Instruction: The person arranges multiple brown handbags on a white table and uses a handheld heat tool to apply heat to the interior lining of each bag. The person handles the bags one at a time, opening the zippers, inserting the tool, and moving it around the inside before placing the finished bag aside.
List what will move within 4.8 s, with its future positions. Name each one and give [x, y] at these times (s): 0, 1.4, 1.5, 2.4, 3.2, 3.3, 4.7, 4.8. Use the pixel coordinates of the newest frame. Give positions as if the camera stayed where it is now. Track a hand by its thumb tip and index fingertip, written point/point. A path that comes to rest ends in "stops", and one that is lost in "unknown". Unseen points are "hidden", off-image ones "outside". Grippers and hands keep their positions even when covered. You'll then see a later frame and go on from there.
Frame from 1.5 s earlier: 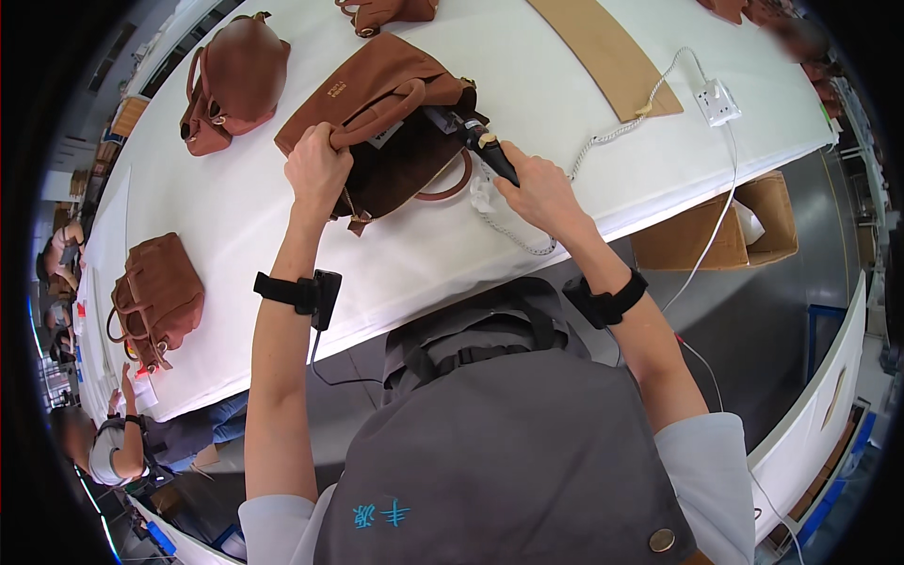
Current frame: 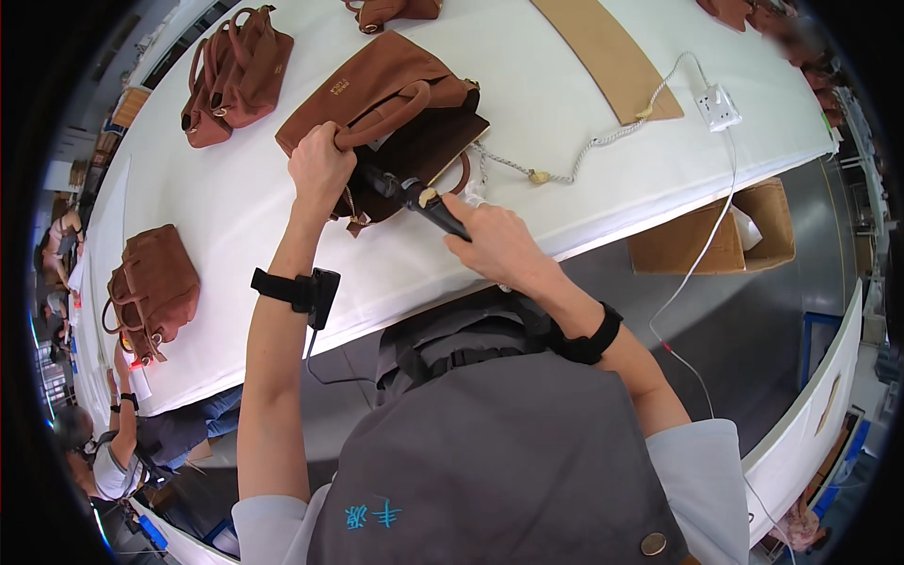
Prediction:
black-handled heat tool: [417, 196] [531, 120] [526, 119] [600, 70] [763, 74] [754, 66] [685, 69] [691, 70]
brown handbag: [381, 124] [188, 250] [193, 241] [167, 252] stops
brown handbag: [395, 11] [395, 11] [395, 11] [395, 11] [395, 11] [395, 11] outside outside
left hand: [342, 137]/[342, 132] [167, 304]/[174, 308] [163, 308]/[166, 314] [336, 117]/[346, 114] [401, 179]/[406, 183] [428, 170]/[437, 170] [377, 17]/[367, 25] [382, 14]/[373, 21]
right hand: [457, 234]/[453, 200] [583, 184]/[563, 155] [569, 176]/[550, 150] [604, 118]/[612, 104] [756, 106]/[762, 102] [749, 101]/[755, 95] [701, 108]/[708, 89] [708, 109]/[715, 90]

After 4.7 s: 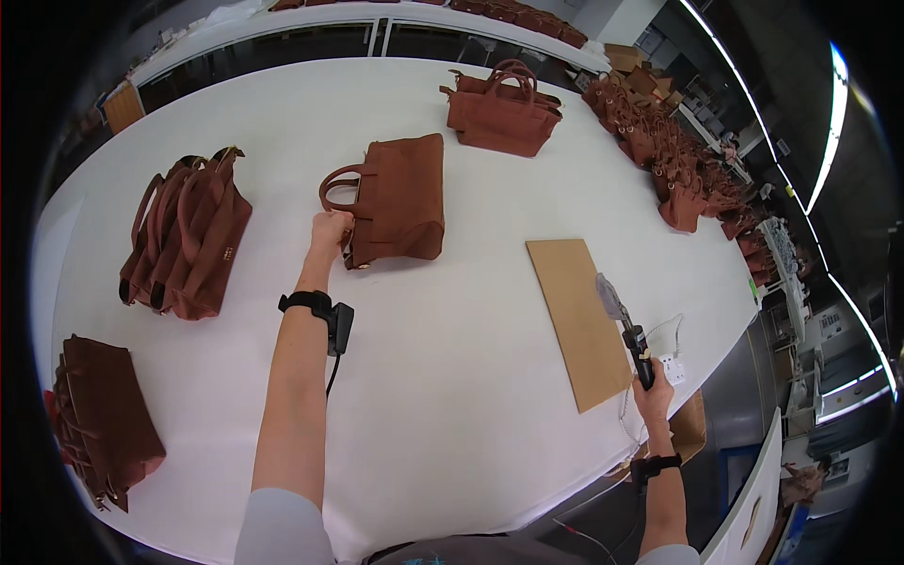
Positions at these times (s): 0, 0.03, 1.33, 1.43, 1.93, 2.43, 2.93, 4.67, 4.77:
black-handled heat tool: [633, 336] [638, 338] [639, 356] [640, 359] [632, 382] [593, 426] [597, 335] [604, 342] [604, 342]
brown handbag: [398, 199] [403, 201] [454, 277] [443, 308] [464, 339] [445, 350] [452, 358] [451, 348] [450, 350]
left hand: [352, 215]/[340, 215] [358, 214]/[347, 213] [440, 331]/[465, 316] [421, 385]/[437, 366] [454, 322]/[460, 302] [429, 402]/[444, 381] [439, 359]/[443, 342] [403, 363]/[412, 350] [412, 349]/[414, 339]
right hand: [636, 377]/[648, 358] [643, 378]/[655, 360] [629, 405]/[637, 387] [630, 408]/[636, 389] [627, 430]/[629, 409] [601, 472]/[603, 450] [596, 373]/[597, 365] [414, 403]/[410, 376] [415, 442]/[400, 412]

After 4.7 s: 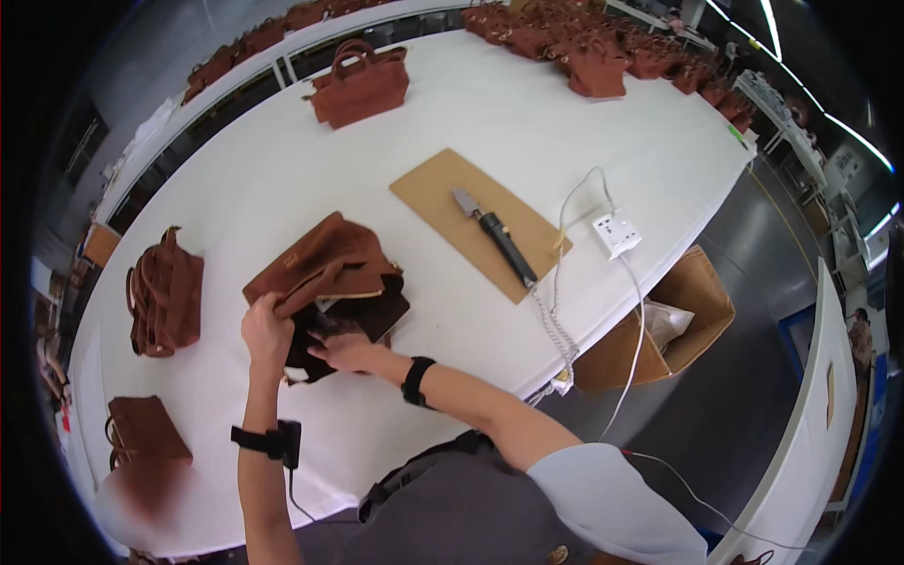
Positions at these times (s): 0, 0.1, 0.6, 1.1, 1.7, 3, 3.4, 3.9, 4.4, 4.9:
black-handled heat tool: [493, 226] [493, 226] [493, 226] [493, 226] [485, 283] [399, 323] [404, 312] [425, 322] [484, 244] [454, 248]
brown handbag: [331, 290] [332, 291] [345, 298] [347, 299] [341, 299] [338, 301] [338, 301] [332, 311] [163, 425] [160, 429]
left hand: [280, 312]/[282, 300] [281, 299]/[281, 291] [290, 316]/[289, 307] [286, 304]/[278, 305] [297, 311]/[293, 304] [305, 317]/[302, 308] [308, 319]/[306, 310] [259, 322]/[255, 316] [153, 461]/[159, 460] [147, 330]/[142, 321]
right hand: [316, 346]/[312, 326] [336, 382]/[321, 360] [323, 375]/[313, 365] [464, 259]/[469, 246] [515, 327]/[518, 311] [432, 357]/[422, 324] [438, 350]/[429, 315] [485, 355]/[465, 325] [526, 289]/[520, 285] [494, 286]/[490, 277]

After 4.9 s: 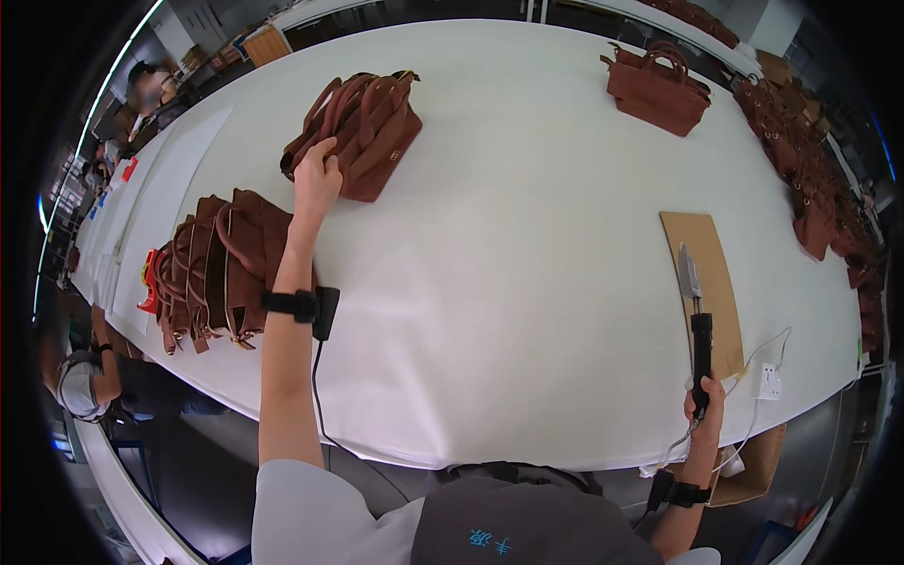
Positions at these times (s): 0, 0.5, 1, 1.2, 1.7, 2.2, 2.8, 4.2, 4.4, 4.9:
black-handled heat tool: [701, 325] [724, 314] [708, 305] [712, 306] [709, 307] [704, 315] stops
brown handbag: [376, 141] [383, 147] [589, 265] [616, 306] [579, 278] [588, 289] [587, 307] [564, 321] [560, 322] [563, 329]
left hand: [326, 159]/[324, 144] [360, 148]/[353, 145] [577, 317]/[574, 302] [603, 381]/[614, 360] [504, 308]/[552, 281] [537, 321]/[557, 291] [553, 289]/[558, 269] [515, 304]/[524, 283] stops
right hand: [707, 377]/[701, 363] [713, 352]/[720, 347] [709, 337]/[705, 336] [710, 338]/[719, 328] [700, 343]/[721, 331] [635, 364]/[654, 351] [591, 364]/[577, 346] [494, 359]/[505, 328] [492, 384]/[488, 356] [657, 348]/[668, 341]

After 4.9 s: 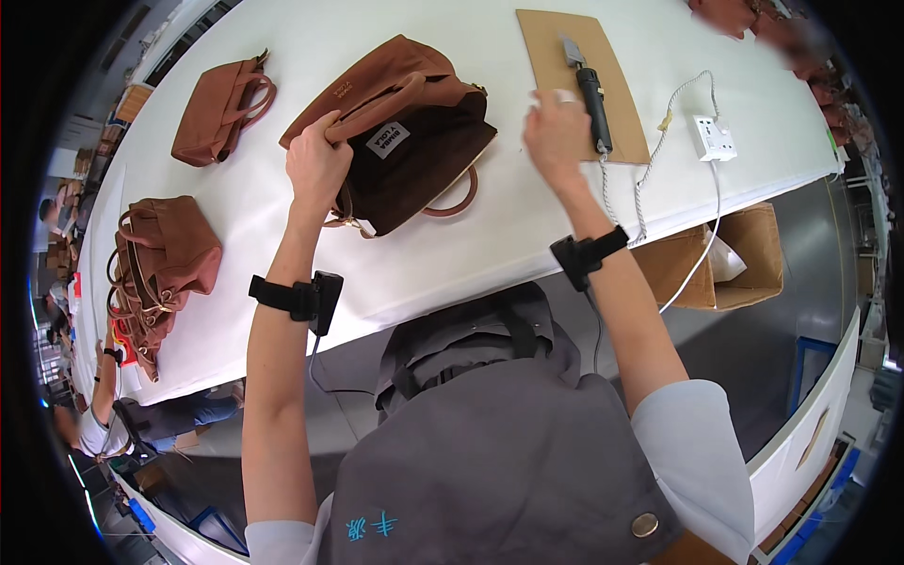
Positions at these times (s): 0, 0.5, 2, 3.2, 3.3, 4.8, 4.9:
black-handled heat tool: [588, 81] [594, 103] [449, 183] [477, 168] [490, 151] [592, 75] [585, 71]
brown handbag: [395, 134] [396, 133] [399, 130] [399, 134] [397, 133] [196, 204] [196, 204]
left hand: [335, 134]/[340, 112] [343, 136]/[346, 114] [347, 138]/[352, 117] [353, 149]/[359, 123] [353, 148]/[360, 122] [192, 144]/[180, 128] [242, 101]/[239, 84]
right hand: [527, 117]/[537, 105] [599, 157]/[603, 145] [494, 230]/[490, 184] [505, 224]/[502, 184] [519, 208]/[520, 166] [600, 95]/[618, 87] [594, 85]/[609, 71]

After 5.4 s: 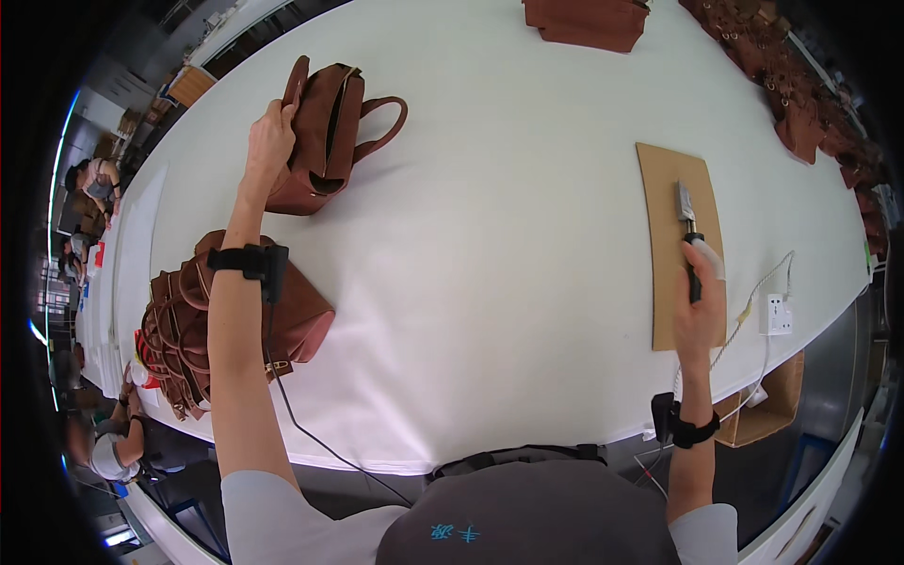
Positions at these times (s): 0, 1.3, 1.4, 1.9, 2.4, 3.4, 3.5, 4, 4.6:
brown handbag: [319, 138] [375, 349] [381, 375] [498, 361] [529, 381] [505, 300] [494, 297] [503, 294] [511, 293]
left hand: [291, 105]/[287, 110] [481, 421]/[454, 357] [489, 419]/[479, 372] [447, 345]/[445, 337] [495, 369]/[511, 329] [479, 330]/[483, 300] [468, 333]/[473, 300] [439, 319]/[449, 288] [456, 322]/[460, 306]
right hand: [683, 272]/[689, 249] [457, 360]/[456, 321] [454, 353]/[456, 302] [521, 363]/[521, 345] [530, 345]/[517, 329] [466, 320]/[469, 301] [450, 317]/[457, 303] [466, 276]/[456, 273] [456, 360]/[443, 340]

